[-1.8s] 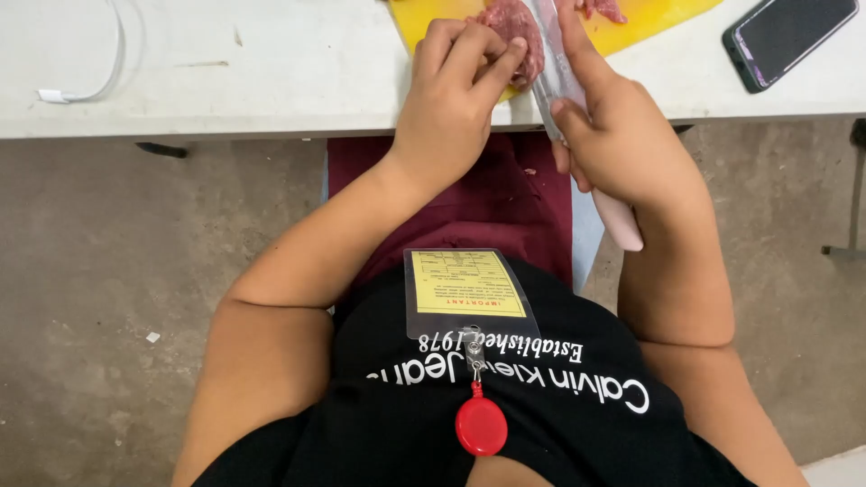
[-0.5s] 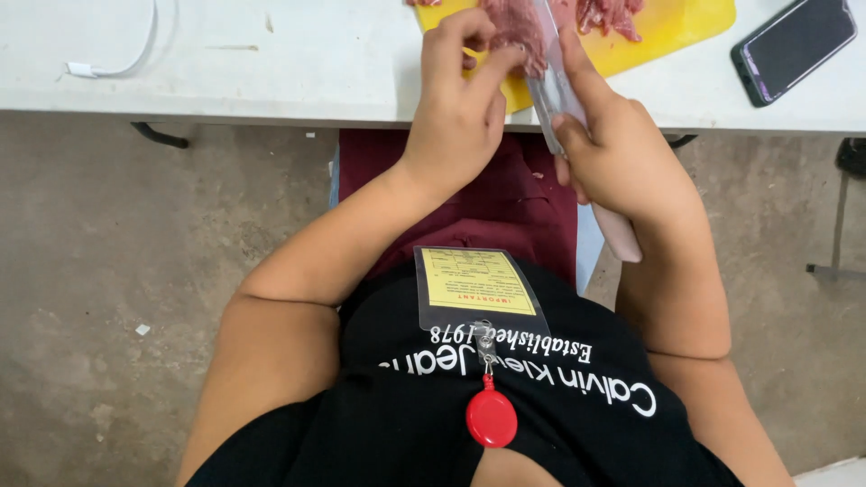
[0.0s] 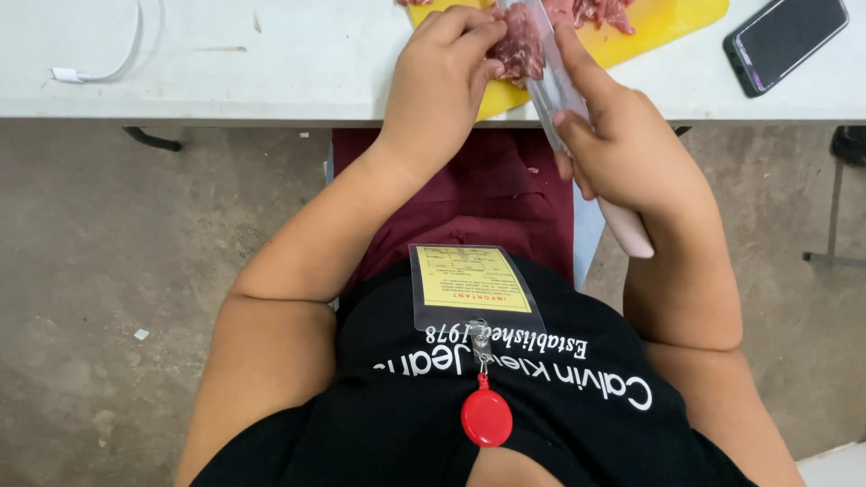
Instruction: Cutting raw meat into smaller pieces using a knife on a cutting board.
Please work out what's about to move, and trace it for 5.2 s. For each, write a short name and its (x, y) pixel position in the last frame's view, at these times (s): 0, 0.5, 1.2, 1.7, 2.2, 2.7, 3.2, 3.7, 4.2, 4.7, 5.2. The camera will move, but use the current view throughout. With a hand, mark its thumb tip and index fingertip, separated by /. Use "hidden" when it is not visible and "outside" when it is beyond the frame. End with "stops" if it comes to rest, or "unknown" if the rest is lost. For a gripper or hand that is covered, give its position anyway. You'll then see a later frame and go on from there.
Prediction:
kitchen knife with pale pink handle: (566, 115) (556, 135) (559, 106) (558, 100) (564, 130) (567, 119) (555, 112) (558, 128) (558, 146) (550, 123) (531, 88)
large chunk of raw meat: (525, 41) (539, 68) (551, 29) (545, 31) (547, 33) (527, 36) (527, 39) (521, 48) (539, 38) (540, 35) (543, 24)
left hand: (494, 62)/(504, 23) (496, 62)/(501, 38) (508, 56)/(530, 22) (497, 49)/(509, 45) (488, 50)/(505, 43) (486, 48)/(498, 38) (493, 47)/(500, 42) (481, 56)/(504, 39) (470, 62)/(477, 65) (462, 76)/(474, 67) (462, 77)/(472, 70)
right hand: (569, 124)/(554, 21) (559, 152)/(559, 57) (558, 110)/(568, 85) (564, 106)/(571, 78) (570, 157)/(578, 97) (571, 128)/(571, 71) (555, 128)/(565, 36) (561, 132)/(562, 39) (575, 169)/(568, 89) (573, 168)/(553, 71) (565, 140)/(535, 31)

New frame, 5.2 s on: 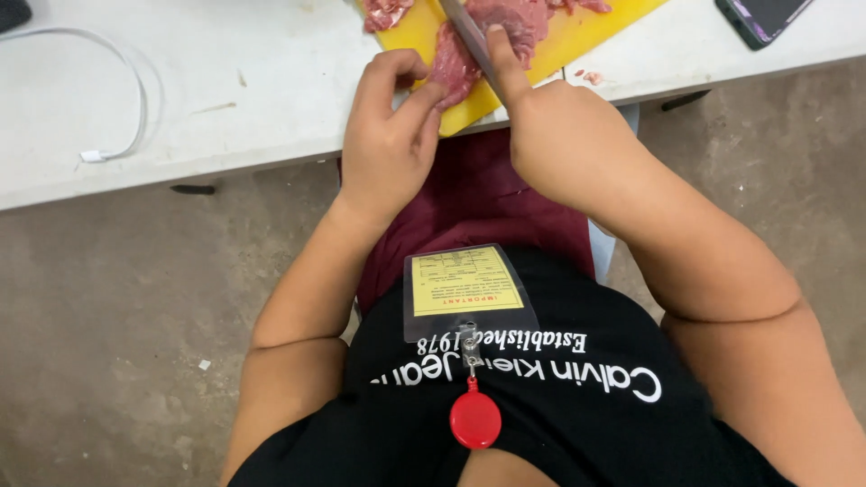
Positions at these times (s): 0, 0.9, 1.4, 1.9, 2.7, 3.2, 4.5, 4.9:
kitchen knife with pale pink handle: (505, 92) (744, 102) (762, 92) (638, 93) (550, 61) (551, 62) (537, 65) (547, 100)
large chunk of raw meat: (503, 30) (520, 43) (520, 43) (520, 43) (487, 35) (488, 32) (479, 33) (483, 40)
thin slice of raw meat: (451, 68) hidden hidden outside stops
right hand: (546, 137)/(499, 36) (744, 118)/(775, 1) (756, 110)/(793, 7) (642, 115)/(653, 22) (559, 74)/outside (556, 72)/outside (540, 79)/outside (550, 112)/(530, 16)

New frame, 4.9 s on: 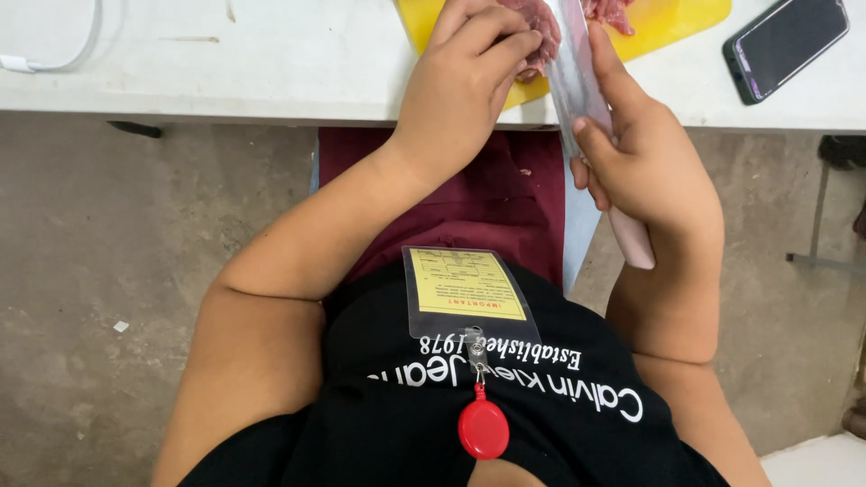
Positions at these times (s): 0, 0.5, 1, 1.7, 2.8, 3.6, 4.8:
kitchen knife with pale pink handle: (587, 115) (587, 114) (584, 110) (584, 108) (565, 111) (555, 89) (535, 119)
large chunk of raw meat: (533, 35) (537, 39) (533, 36) (531, 37) (519, 36) (518, 26) (554, 37)
left hand: (525, 52)/(539, 34) (525, 53)/(537, 38) (525, 46)/(533, 34) (515, 55)/(536, 21) (503, 57)/(532, 14) (506, 41)/(523, 13) (495, 33)/outside
right hand: (588, 128)/(589, 22) (587, 129)/(587, 25) (585, 126)/(583, 21) (584, 120)/(577, 13) (568, 122)/(557, 6) (554, 101)/outside (550, 174)/(546, 78)

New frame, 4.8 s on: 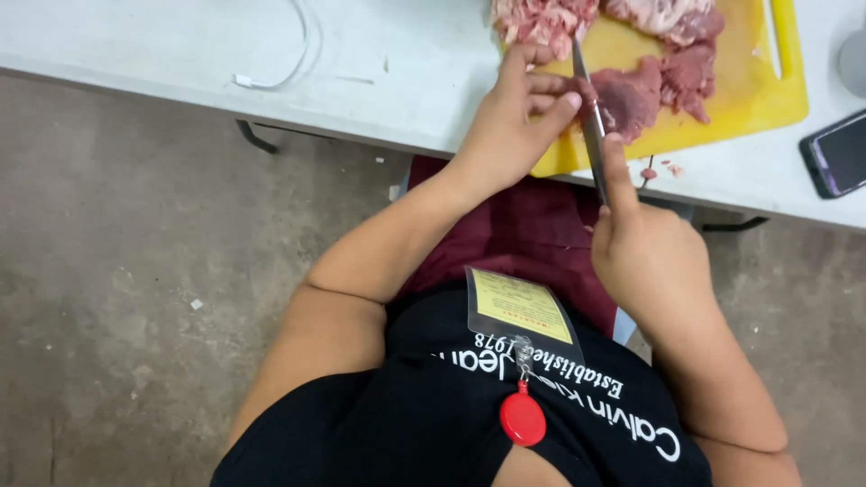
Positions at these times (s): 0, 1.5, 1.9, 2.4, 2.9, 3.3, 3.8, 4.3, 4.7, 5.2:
kitchen knife with pale pink handle: (599, 169) (619, 187) (604, 156) (800, 211) (701, 182) (660, 152) (658, 128) (654, 147) (647, 169) (645, 162)
large chunk of raw meat: (625, 100) (672, 102) (705, 104) (705, 104) (705, 104) (694, 96) (656, 91) (657, 94) (641, 93) (615, 93)
thin slice of raw meat: (579, 92) (557, 106) (519, 107) (714, 94) (684, 79) stops
left hand: (575, 97)/(554, 60) (533, 116)/(534, 63) (502, 107)/(518, 55) (697, 68)/(691, 121) (597, 60)/(614, 45) (604, 116)/(621, 96) (600, 121)/(615, 101) (602, 120)/(614, 101) (599, 120)/(607, 101) (594, 119)/(601, 103)
right hand: (607, 217)/(614, 138) (636, 214)/(627, 141) (626, 178)/(615, 101) (801, 223)/(865, 144) (695, 206)/(739, 132) (660, 170)/(685, 91) (661, 142)/(679, 58) (658, 161)/(672, 82) (650, 182)/(666, 102) (647, 174)/(662, 97)

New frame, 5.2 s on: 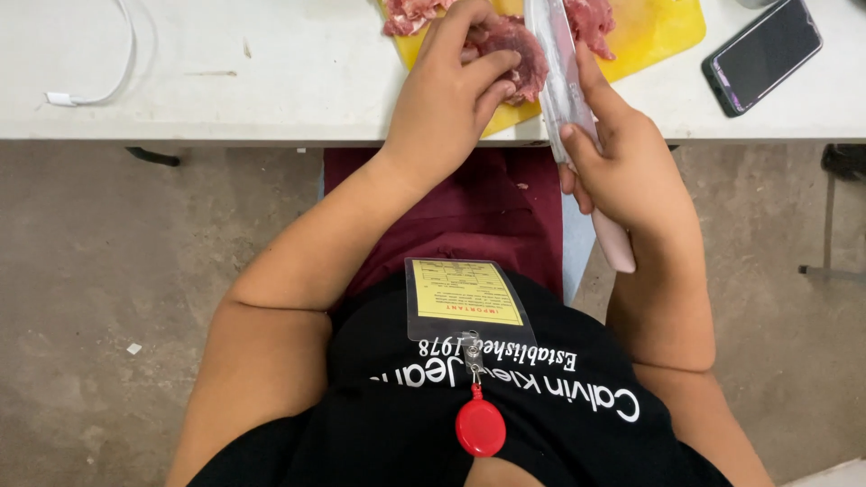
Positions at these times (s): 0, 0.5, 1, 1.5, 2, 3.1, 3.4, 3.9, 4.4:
kitchen knife with pale pink handle: (570, 119) (567, 119) (565, 110) (560, 101) (552, 101) (533, 109) (530, 134) (525, 157) (556, 145)
large chunk of raw meat: (514, 58) (509, 63) (511, 63) (508, 60) (503, 60) (502, 54) (522, 51) (531, 51) (517, 56)
left hand: (510, 79)/(514, 60) (505, 77)/(513, 59) (499, 77)/(510, 60) (496, 76)/(501, 65) (493, 72)/(501, 62) (486, 72)/(491, 73) (482, 76)/(480, 78) (447, 52)/(451, 19) (471, 75)/(482, 55)
right hand: (574, 132)/(575, 43) (569, 129)/(572, 46) (564, 119)/(562, 36) (561, 112)/(545, 14) (551, 105)/(528, 22) (537, 120)/(520, 25) (537, 154)/(539, 71) (532, 193)/(537, 109) (564, 174)/(573, 88)

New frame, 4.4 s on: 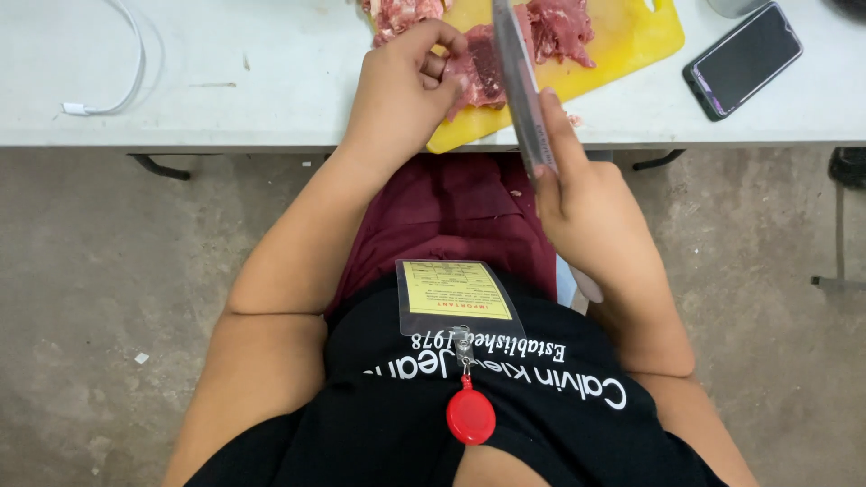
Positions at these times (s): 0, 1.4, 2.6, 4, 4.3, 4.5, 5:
kitchen knife with pale pink handle: (536, 146) (509, 155) (499, 130) (692, 133) (640, 137) (564, 131) (556, 106)
large chunk of raw meat: (492, 62) (487, 61) (506, 50) (512, 73) (512, 73) (507, 66) (499, 64)
thin slice of raw meat: hidden (446, 76) (452, 79) hidden (572, 23) stops
left hand: (455, 83)/(464, 63) (431, 87)/(440, 86) (427, 99)/(435, 99) unknown
right hand: (545, 173)/(549, 92) (518, 170)/(512, 94) (524, 156)/(497, 70) (689, 147)/(743, 60) (637, 158)/(668, 76) (572, 148)/(583, 64) (562, 125)/(564, 36)

